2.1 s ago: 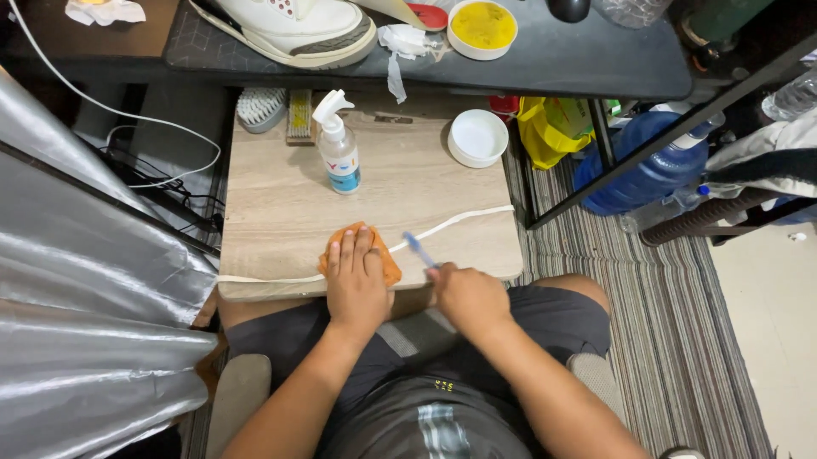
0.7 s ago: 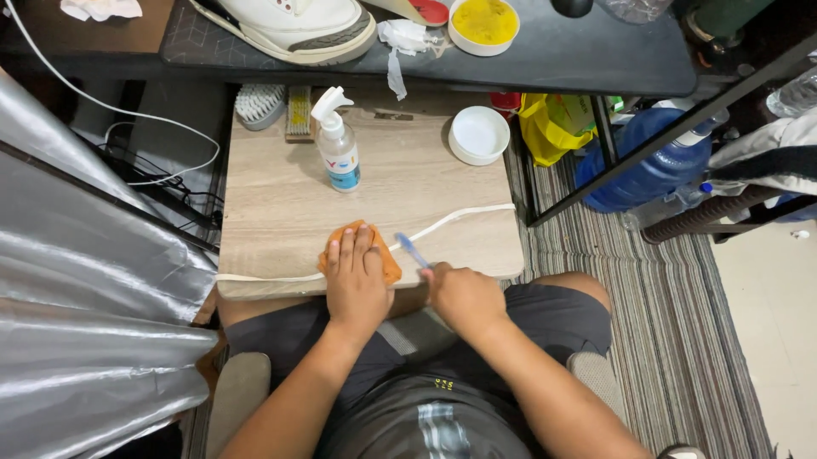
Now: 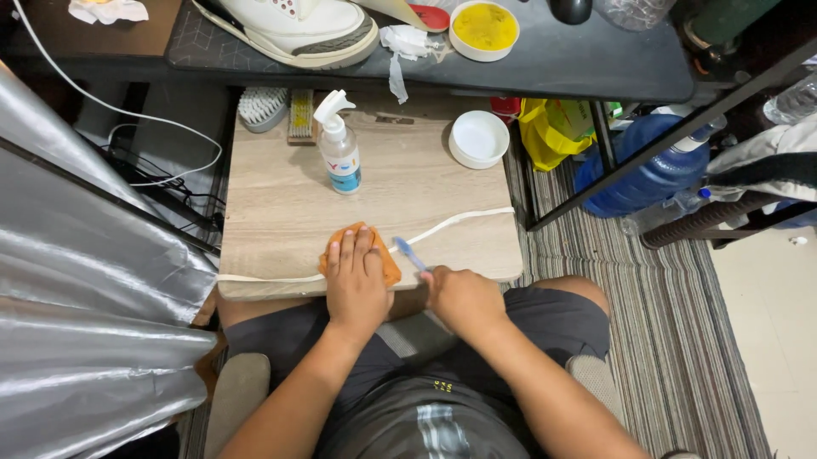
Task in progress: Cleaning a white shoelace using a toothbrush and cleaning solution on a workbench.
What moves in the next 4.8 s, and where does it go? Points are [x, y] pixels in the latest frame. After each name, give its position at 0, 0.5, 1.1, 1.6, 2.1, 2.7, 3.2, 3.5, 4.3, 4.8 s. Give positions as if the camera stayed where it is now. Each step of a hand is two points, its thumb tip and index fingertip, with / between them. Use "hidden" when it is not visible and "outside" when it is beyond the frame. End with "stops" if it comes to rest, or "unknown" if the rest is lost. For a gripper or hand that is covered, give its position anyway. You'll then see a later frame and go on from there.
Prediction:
blue toothbrush: [414, 258] [417, 254] [432, 243] [433, 247] [409, 262] [412, 260] [458, 236] [407, 263] [407, 264] [447, 244]
right hand: [425, 275]/[446, 288] [426, 272]/[446, 284] [443, 264]/[462, 278] [443, 266]/[462, 278] [420, 278]/[438, 291] [426, 287]/[444, 290] [464, 256]/[484, 271] [420, 282]/[439, 292] [420, 285]/[438, 294] [455, 265]/[473, 279]

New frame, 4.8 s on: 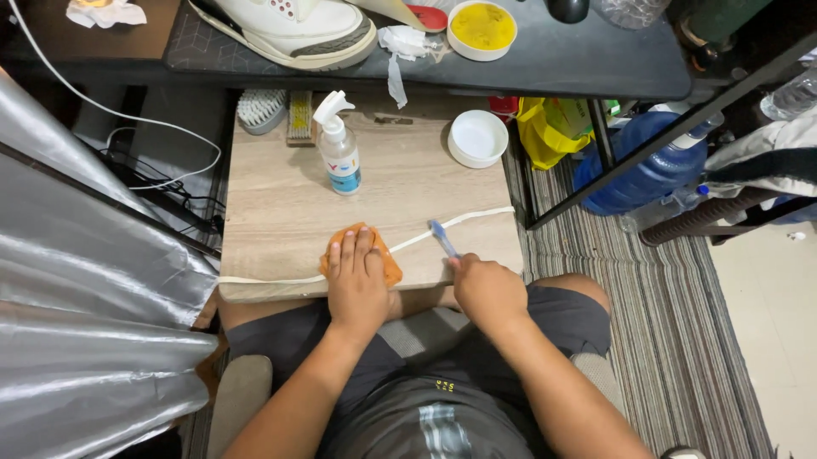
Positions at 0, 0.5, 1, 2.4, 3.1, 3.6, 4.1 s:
blue toothbrush: [447, 244] [440, 245] [412, 261] [433, 249] [441, 242] [422, 253] [449, 241]
right hand: [456, 264]/[474, 278] [449, 266]/[468, 280] [422, 281]/[443, 292] [442, 269]/[462, 281] [451, 264]/[470, 275] [433, 272]/[452, 285] [455, 259]/[473, 275]

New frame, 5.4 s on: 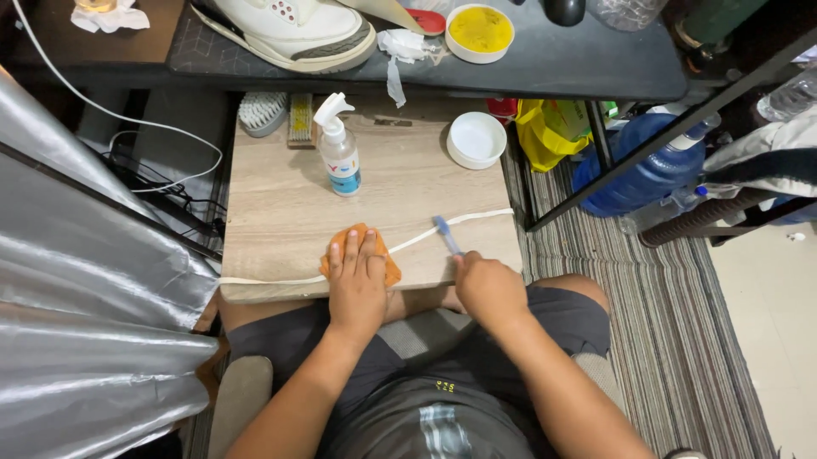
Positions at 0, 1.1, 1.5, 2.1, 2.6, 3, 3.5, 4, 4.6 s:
blue toothbrush: [451, 240] [410, 263] [450, 240] [448, 244] [437, 250] [402, 264] [429, 248] [446, 243] [440, 247]
right hand: [457, 260]/[474, 273] [424, 284]/[441, 294] [459, 258]/[475, 273] [457, 264]/[474, 279] [445, 269]/[462, 285] [415, 280]/[431, 293] [438, 269]/[456, 280] [454, 264]/[471, 277] [450, 265]/[467, 280]

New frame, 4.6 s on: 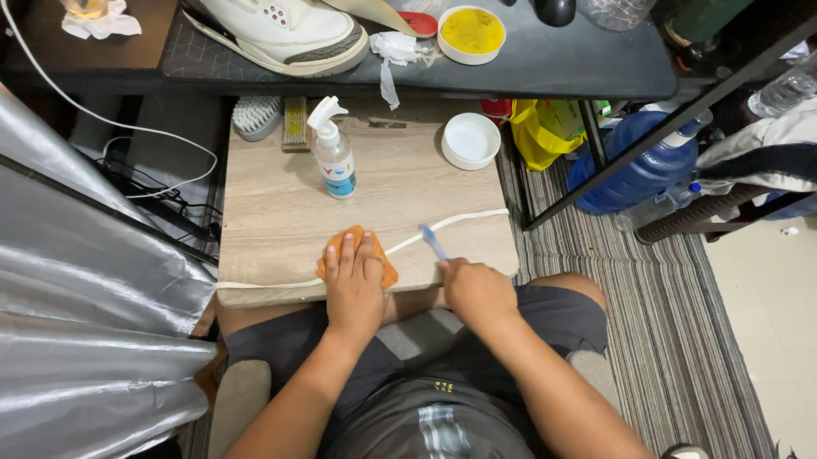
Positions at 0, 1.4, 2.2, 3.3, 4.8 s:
blue toothbrush: [437, 247] [424, 250] [409, 266] [407, 161] [414, 173]
left hand: [381, 278]/[375, 264] [382, 290]/[376, 264] [376, 274]/[376, 263] [376, 271]/[374, 263] [415, 298]/[382, 261]
right hand: [447, 265]/[463, 280] [434, 270]/[453, 281] [421, 284]/[440, 294] [425, 182]/[423, 163] [418, 223]/[420, 213]

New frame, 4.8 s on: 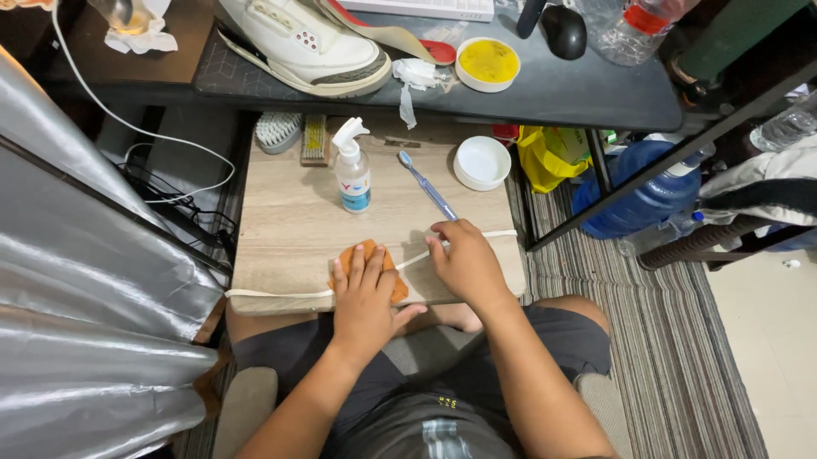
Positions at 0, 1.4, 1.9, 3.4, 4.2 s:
orange cloth: [369, 269] [363, 270] [361, 268] [355, 281] [413, 255]
white shoelace: [406, 263] [432, 251] [404, 264] [406, 265] [362, 278]
left hand: [424, 312]/[394, 274] [376, 296]/[363, 262] [341, 333]/[326, 290] [337, 325]/[326, 291] [336, 325]/[328, 289]
right hand: [431, 238]/[433, 229] [383, 286]/[387, 272] [349, 304]/[346, 291] [347, 298]/[347, 286] [410, 261]/[408, 253]

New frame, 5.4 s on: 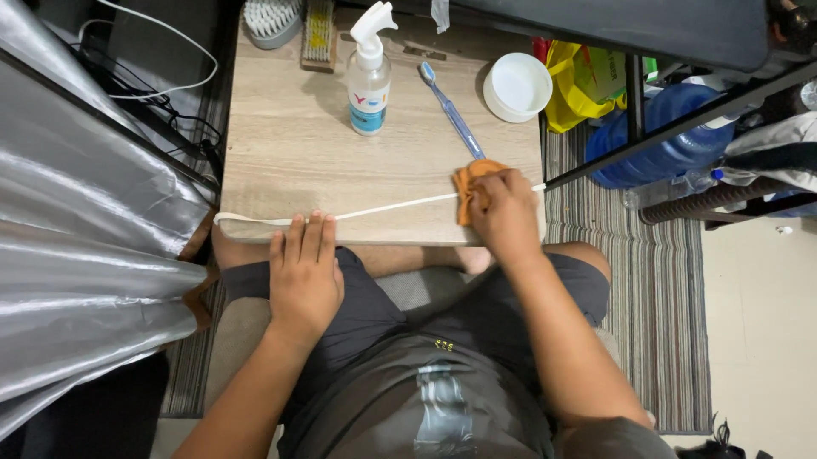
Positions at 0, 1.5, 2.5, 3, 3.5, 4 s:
orange cloth: [480, 187] [545, 212] [430, 287] [448, 261] [429, 215] [395, 209]
left hand: [332, 260]/[329, 219] [343, 258]/[331, 222] [433, 289]/[424, 263] [439, 292]/[442, 267] [392, 267]/[387, 227] [372, 239]/[377, 213]
right hand: [475, 196]/[476, 187] [610, 205]/[550, 181] [447, 272]/[427, 243] [446, 265]/[438, 249] [432, 234]/[425, 204] [394, 229]/[395, 203]

